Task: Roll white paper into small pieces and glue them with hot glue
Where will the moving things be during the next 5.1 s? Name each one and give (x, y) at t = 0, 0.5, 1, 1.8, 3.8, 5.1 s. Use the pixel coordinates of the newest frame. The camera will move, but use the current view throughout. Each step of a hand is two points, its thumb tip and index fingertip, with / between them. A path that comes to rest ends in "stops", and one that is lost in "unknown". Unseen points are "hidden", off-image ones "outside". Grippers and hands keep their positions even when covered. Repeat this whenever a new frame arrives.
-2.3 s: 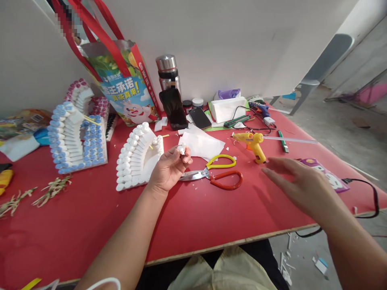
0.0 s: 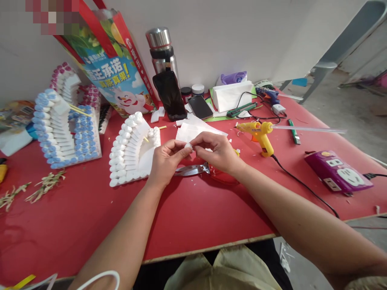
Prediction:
yellow hot glue gun: (261, 132) (261, 132) (261, 132) (261, 132) (263, 130) (220, 143)
small rolled white paper piece: (189, 147) (189, 148) (187, 146) (185, 142) stops
left hand: (192, 148)/(190, 148) (195, 153)/(191, 151) (192, 148)/(190, 147) (183, 142)/(184, 143) (183, 142)/(185, 140) (184, 142)/(184, 138)
right hand: (198, 149)/(191, 149) (200, 151)/(193, 152) (200, 149)/(189, 150) (193, 151)/(182, 141) (248, 141)/(250, 141) (208, 153)/(215, 165)

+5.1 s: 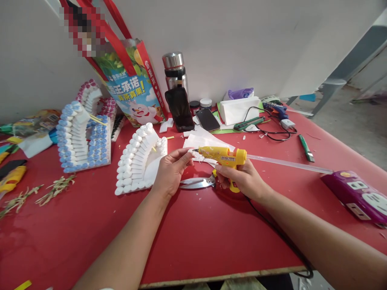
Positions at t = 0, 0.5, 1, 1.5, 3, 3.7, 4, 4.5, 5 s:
yellow hot glue gun: (230, 158) (230, 158) (230, 159) (231, 159) (275, 147) stops
small rolled white paper piece: (191, 152) (191, 152) (191, 152) (192, 152) (183, 153) (185, 150) (193, 153) (195, 154) (196, 156)
left hand: (192, 154)/(192, 150) (192, 153)/(192, 151) (192, 153)/(192, 151) (193, 153)/(192, 150) (186, 153)/(186, 156) (185, 151)/(186, 157) (193, 154)/(195, 155) (196, 156)/(198, 157) (196, 156)/(197, 159)
right hand: (216, 167)/(223, 179) (216, 166)/(225, 182) (216, 167)/(225, 184) (217, 167)/(227, 185) (289, 177)/(295, 171) (199, 157)/(190, 148) (206, 157)/(193, 148) (207, 158)/(193, 151) (207, 161)/(192, 155)

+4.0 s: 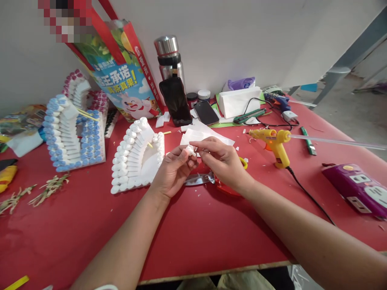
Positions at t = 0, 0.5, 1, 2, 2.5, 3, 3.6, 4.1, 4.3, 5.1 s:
left hand: (189, 150)/(192, 152) (193, 153)/(195, 153) (193, 153)/(195, 156) (195, 153)/(194, 159) (194, 150)/(194, 161) (188, 149)/(189, 159) (199, 157)/(195, 150) (197, 155)/(198, 146) stops
right hand: (204, 153)/(189, 144) (205, 154)/(190, 147) (205, 158)/(188, 152) (205, 158)/(191, 155) (206, 160)/(191, 159) (201, 162)/(189, 147) (204, 145)/(201, 148) (196, 152)/(199, 152) stops

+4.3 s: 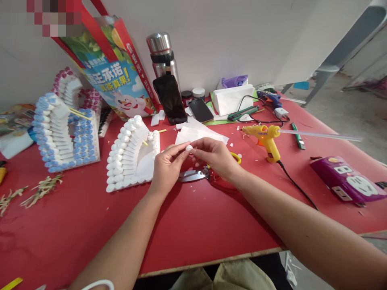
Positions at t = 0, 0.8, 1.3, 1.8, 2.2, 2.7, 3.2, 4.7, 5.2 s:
scissors with red and yellow handles: (209, 172) (209, 172) (209, 172) (209, 172) (209, 172) (207, 175) (216, 179) (206, 165) (209, 166)
small rolled white paper piece: (189, 148) (190, 148) (190, 149) (192, 148) (189, 151) (181, 143) (176, 139) (184, 150) (188, 150)
left hand: (191, 151)/(192, 143) (191, 151)/(193, 144) (193, 151)/(193, 148) (192, 149)/(194, 145) (189, 148)/(183, 137) (181, 147)/(181, 138) (174, 145)/(173, 135) (189, 152)/(188, 148) (191, 154)/(189, 149)
right hand: (190, 149)/(192, 148) (190, 150)/(194, 149) (190, 151)/(194, 151) (194, 151)/(195, 151) (197, 151)/(197, 153) (221, 174)/(210, 163) (236, 186)/(224, 177) (203, 181)/(210, 159) (202, 180)/(211, 160)

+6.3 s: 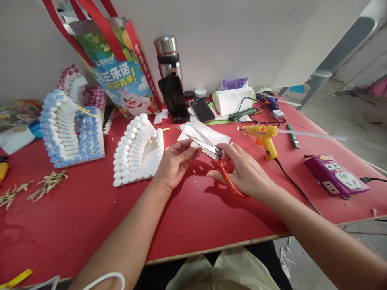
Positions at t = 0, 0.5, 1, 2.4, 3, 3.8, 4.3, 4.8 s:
scissors with red and yellow handles: (220, 156) (218, 158) (219, 160) (217, 168) stops
left hand: (196, 149)/(194, 142) (196, 149)/(197, 144) (197, 150)/(197, 147) (192, 146)/(191, 138) (198, 150)/(200, 145) (200, 150)/(203, 145) (200, 151)/(199, 145) (197, 152)/(197, 143)
right hand: (210, 172)/(217, 151) (209, 175)/(215, 154) (212, 171)/(217, 157) (221, 177)/(218, 163) (199, 149)/(199, 147) (203, 142)/(204, 150) (200, 149)/(201, 148) (207, 143)/(206, 143)

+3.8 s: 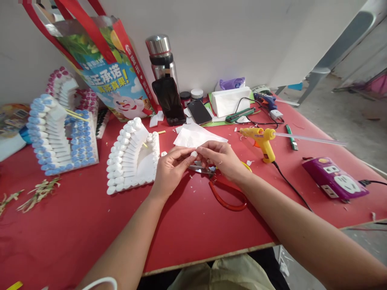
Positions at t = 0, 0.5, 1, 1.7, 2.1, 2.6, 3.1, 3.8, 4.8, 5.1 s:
small rolled white paper piece: (194, 154) (192, 155) (190, 152) (179, 171) (177, 178) (177, 178) hidden hidden hidden hidden
left hand: (196, 157)/(199, 151) (196, 158)/(195, 151) (193, 158)/(193, 149) (176, 170)/(178, 168) (174, 174)/(167, 180) (202, 174)/(196, 193) (195, 168)/(183, 185) stops
right hand: (198, 149)/(200, 156) (196, 156)/(197, 154) (203, 149)/(202, 148) (206, 149)/(203, 148) (206, 148)/(204, 147) (208, 148)/(204, 155) (204, 153)/(199, 156) stops

